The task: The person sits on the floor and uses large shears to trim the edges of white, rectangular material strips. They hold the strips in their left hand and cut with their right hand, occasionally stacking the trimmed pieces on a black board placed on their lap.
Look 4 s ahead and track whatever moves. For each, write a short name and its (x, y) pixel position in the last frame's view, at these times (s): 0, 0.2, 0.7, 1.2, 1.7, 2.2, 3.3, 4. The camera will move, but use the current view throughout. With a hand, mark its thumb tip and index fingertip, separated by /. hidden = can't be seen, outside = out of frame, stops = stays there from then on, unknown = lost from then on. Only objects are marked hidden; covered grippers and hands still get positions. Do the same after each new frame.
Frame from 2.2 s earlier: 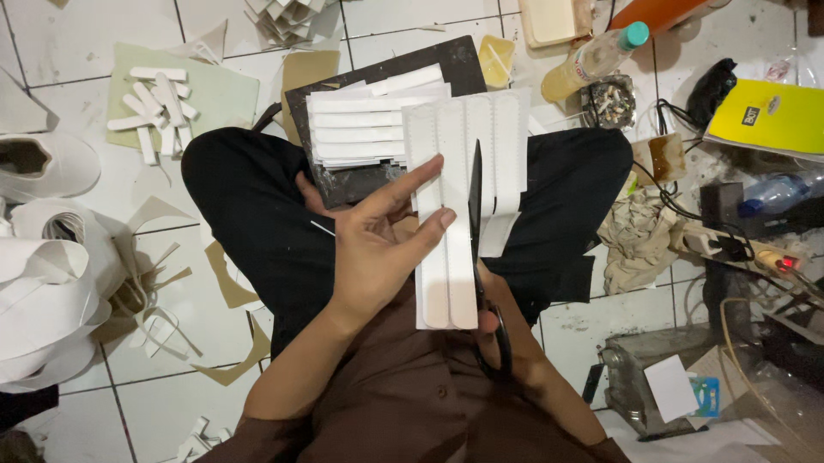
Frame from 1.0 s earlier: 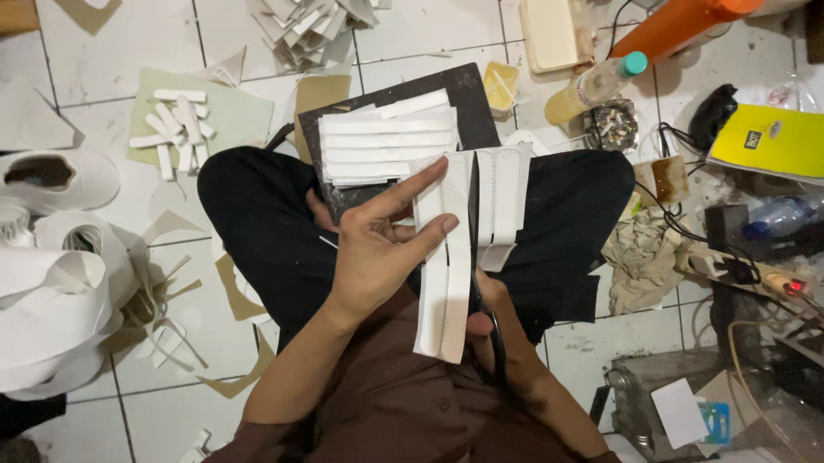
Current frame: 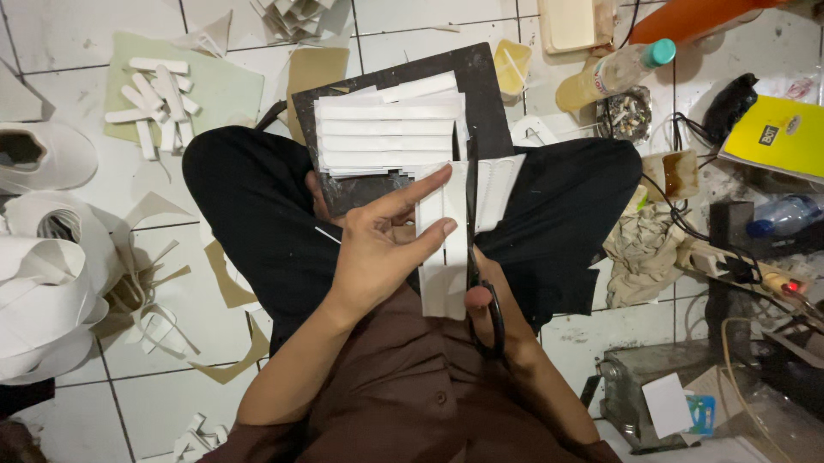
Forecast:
large black shears: (474, 257) (467, 243) (450, 217) (458, 257) (465, 265) (470, 273) (470, 245) (470, 256)
white material strip: (455, 242) (452, 233) (412, 202) (418, 223) (424, 229) (419, 228) (412, 137) (444, 118)
white material strip: (431, 251) (432, 242) (393, 189) (404, 211) (411, 218) (413, 211) (439, 123) (475, 114)
white double-strip piece: (497, 190) (487, 179) (440, 142) stops
left hand: (450, 233)/(442, 178) (448, 220)/(438, 169) (415, 183)/(388, 126) (436, 229)/(424, 231) (444, 242)/(435, 241) (432, 244)/(427, 235) (458, 211)/(421, 173) (456, 222)/(443, 166)
right hand: (474, 260)/(430, 245) (466, 279)/(430, 238) (443, 251)/(443, 272) (438, 344)/(426, 270) (456, 346)/(435, 292) (503, 372)/(455, 313) (472, 321)/(411, 237) (493, 332)/(445, 297)

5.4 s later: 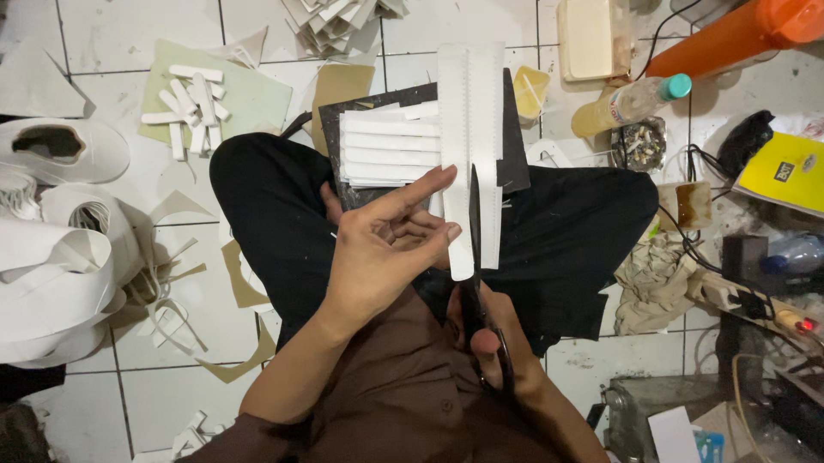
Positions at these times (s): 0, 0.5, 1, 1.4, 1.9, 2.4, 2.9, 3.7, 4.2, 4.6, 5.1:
large black shears: (475, 280) (474, 279) (477, 277) (466, 282) (480, 269) (468, 275) (475, 275) (478, 270) (477, 260) stops
white material strip: (455, 161) (450, 177) (458, 192) (440, 187) (463, 220) (449, 240) (459, 261) (462, 263) (448, 252) (464, 220) (453, 217)
white material strip: (487, 157) (481, 168) (488, 175) (470, 148) (492, 176) (475, 184) (487, 204) (501, 230) (501, 230) (501, 230) hidden
left hand: (457, 237)/(449, 179) (447, 215)/(446, 161) (459, 223)/(447, 164) (435, 202)/(427, 159) (463, 236)/(451, 188) (446, 215)/(434, 156) (457, 235)/(446, 177) (466, 224)/(459, 235) (469, 208)/(463, 223) (467, 218)/(462, 229) (464, 216)/(466, 222)
right hand: (491, 351)/(455, 330) (490, 355)/(450, 330) (490, 352)/(452, 330) (497, 351)/(428, 280) (498, 335)/(445, 293) (490, 361)/(426, 260) (485, 343)/(453, 323) (492, 339)/(442, 313) (497, 339)/(432, 283) (507, 339)/(458, 314) (515, 347)/(445, 290)

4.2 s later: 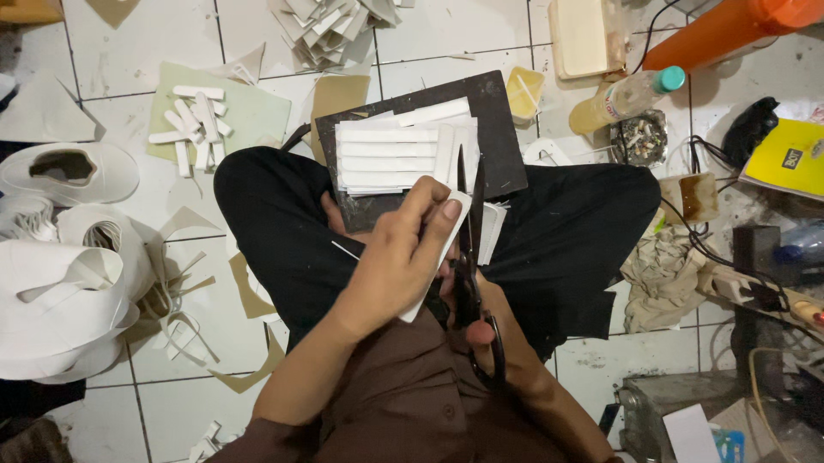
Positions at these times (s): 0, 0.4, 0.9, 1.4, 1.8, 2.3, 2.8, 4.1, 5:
large black shears: (469, 264) (472, 264) (473, 266) (476, 269) (480, 285) (488, 286) (590, 212) (581, 202) (517, 148)
white material strip: (438, 257) (454, 225) (442, 222) (439, 231) (409, 243) (387, 241) (413, 222) (433, 278) hidden
left hand: (456, 213)/(453, 228) (455, 223)/(453, 234) (453, 220)/(456, 226) (454, 222)/(458, 231) (440, 249)/(441, 259) (422, 219)/(416, 237) (345, 178)/(354, 194) (452, 254)/(457, 265) (110, 419)/(107, 412)
right hand: (488, 341)/(428, 288) (499, 341)/(455, 318) (509, 348)/(441, 294) (490, 361)/(452, 315) (510, 356)/(489, 339) (518, 352)/(504, 339) (481, 268)/(517, 251) (464, 274)/(507, 244) (474, 192)/(509, 180)

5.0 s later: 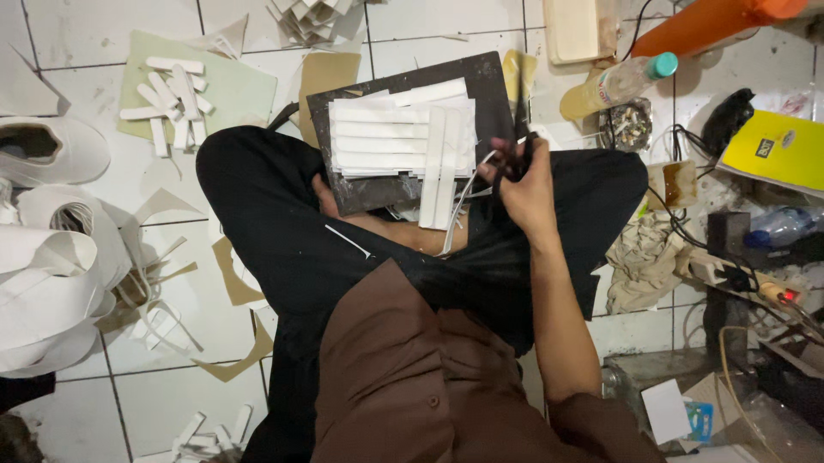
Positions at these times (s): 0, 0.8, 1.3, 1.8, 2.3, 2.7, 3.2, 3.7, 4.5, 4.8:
large black shears: (520, 129) (529, 155) (512, 144) (559, 143) (572, 205) (761, 232) (568, 235) (525, 239) (474, 293) (473, 290)
white material strip: hidden (461, 210) (457, 211) (475, 192) (512, 228) (582, 168) (427, 185) (400, 150) (426, 155) (426, 155)
left hand: (88, 411)/(84, 404) (472, 176)/(474, 144) (461, 173)/(475, 141) (461, 176)/(474, 144) (453, 173)/(470, 147) (430, 185)/(435, 173) (441, 197)/(442, 181) (433, 227)/(412, 168) (454, 257)/(436, 184) (455, 257)/(436, 182)
right hand: (476, 173)/(511, 161) (485, 191)/(514, 183) (478, 177)/(516, 169) (505, 190)/(537, 183) (522, 235)/(551, 212) (619, 230)/(658, 235) (475, 277)/(505, 273) (516, 316)/(478, 265) (509, 375)/(452, 329) (509, 380)/(459, 330)

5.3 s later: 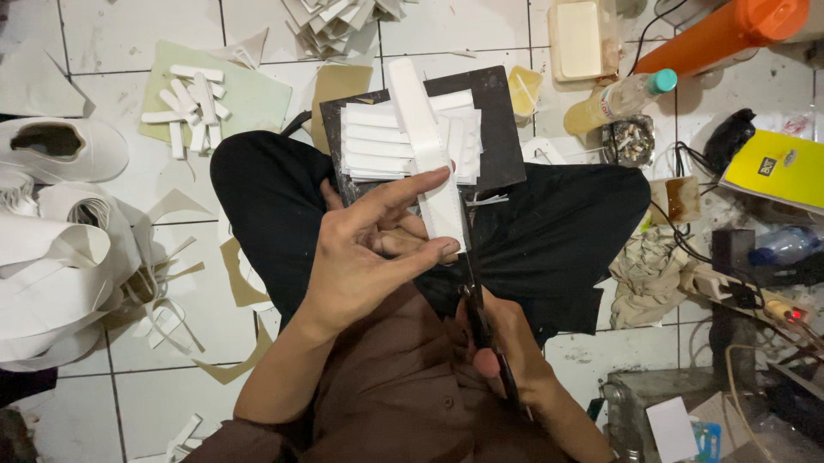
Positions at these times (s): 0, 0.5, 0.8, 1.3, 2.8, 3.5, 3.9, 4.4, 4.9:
large black shears: (474, 293) (472, 289) (470, 289) (471, 288) (483, 290) (481, 283) (476, 289) (479, 273) (472, 266)
white material strip: (430, 154) (435, 152) (431, 156) (435, 161) (459, 252) (461, 281) (456, 285) (425, 213) (441, 234)
left hand: (453, 253)/(438, 181) (452, 246)/(440, 169) (451, 248)/(437, 172) (455, 253)/(440, 177) (459, 247)/(443, 186) (461, 249)/(449, 183) (457, 250)/(444, 183) (413, 217)/(426, 210) (465, 235)/(470, 251)
right hand: (492, 368)/(458, 336) (493, 369)/(451, 327) (494, 365)/(464, 341) (488, 357)/(469, 341) (455, 308)/(441, 294) (452, 304)/(448, 309) (464, 324)/(440, 294) (477, 335)/(469, 314) (499, 355)/(446, 287)

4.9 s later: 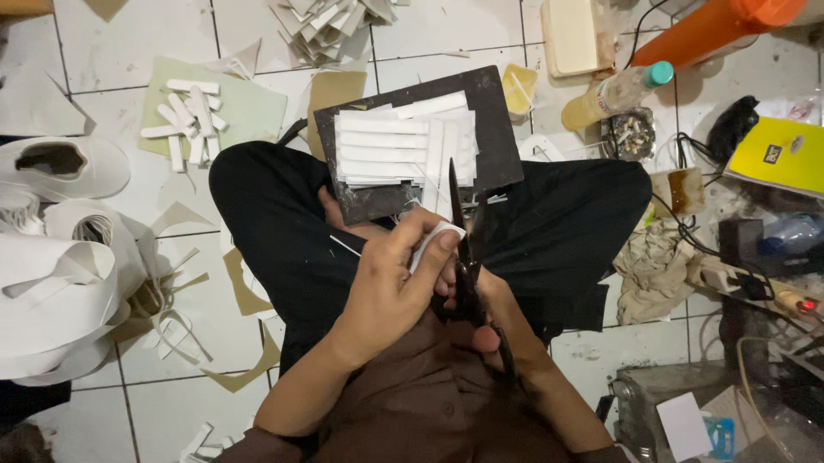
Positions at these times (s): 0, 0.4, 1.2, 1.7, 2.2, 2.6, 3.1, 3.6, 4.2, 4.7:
white material strip: (433, 242) (432, 245) (421, 251) (399, 229) (380, 134) (403, 140) (419, 148) (419, 148) (429, 167) (443, 184)
left hand: (456, 242)/(462, 257) (465, 247)/(467, 258) (457, 264)/(437, 277) (447, 268)/(426, 240) (444, 214)/(406, 174) (441, 226)/(413, 174) (443, 237)/(425, 178) (430, 228)/(411, 164) (440, 242)/(423, 179) (450, 254)/(437, 192)
right hand: (497, 360)/(444, 292) (500, 362)/(447, 309) (511, 363)/(455, 322) (517, 363)/(476, 342) (471, 336)/(437, 322) (488, 336)/(428, 301) (488, 343)/(444, 321) (484, 351)/(435, 322) (485, 352)/(448, 331) (489, 353)/(457, 330)

